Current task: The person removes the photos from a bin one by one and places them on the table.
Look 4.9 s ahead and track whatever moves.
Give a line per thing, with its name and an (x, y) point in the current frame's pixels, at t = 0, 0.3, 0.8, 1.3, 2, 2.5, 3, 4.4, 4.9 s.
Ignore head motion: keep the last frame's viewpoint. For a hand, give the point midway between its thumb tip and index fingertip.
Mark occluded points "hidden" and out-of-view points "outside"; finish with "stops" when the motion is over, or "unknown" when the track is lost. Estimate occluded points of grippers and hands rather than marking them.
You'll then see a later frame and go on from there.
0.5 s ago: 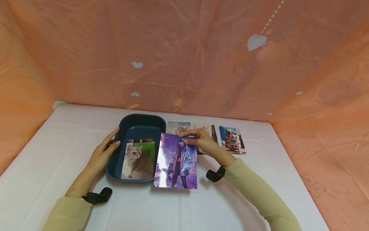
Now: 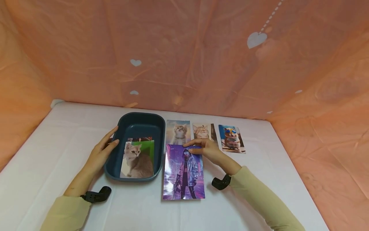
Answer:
purple cyberpunk figure photo: (184, 172) (181, 175) (180, 177) stops
cat photo with green background: (138, 159) (138, 159) (138, 159) (138, 159) (138, 159) (138, 159) (138, 159) (131, 156) (131, 153)
right hand: (184, 149) (181, 153) (181, 156) (183, 153) (170, 137) (155, 127) (140, 131) (136, 140) (139, 136)

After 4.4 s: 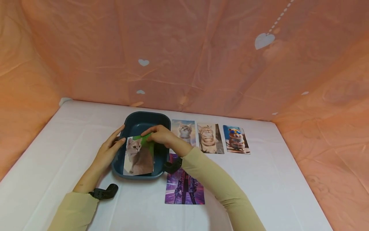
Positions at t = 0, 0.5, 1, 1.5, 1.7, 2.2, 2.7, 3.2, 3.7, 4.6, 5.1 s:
cat photo with green background: (139, 155) (139, 151) (153, 150) (173, 155) (179, 157) (195, 163) (210, 168) (218, 172) (220, 174) (223, 167) (223, 167)
right hand: (142, 138) (145, 134) (158, 133) (175, 139) (181, 141) (197, 147) (210, 152) (218, 155) (221, 156) (205, 142) (181, 132)

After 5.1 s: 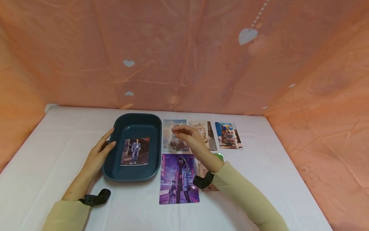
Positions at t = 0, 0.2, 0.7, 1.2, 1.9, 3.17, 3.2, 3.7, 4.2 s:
photo of person in denim: (135, 151) (135, 151) (135, 151) (135, 151) (135, 152) (130, 153) (132, 153) (150, 148) (173, 148)
right hand: (172, 132) (162, 128) (143, 123) (136, 125) (133, 134) (135, 138) (136, 137) (154, 133) (175, 134)

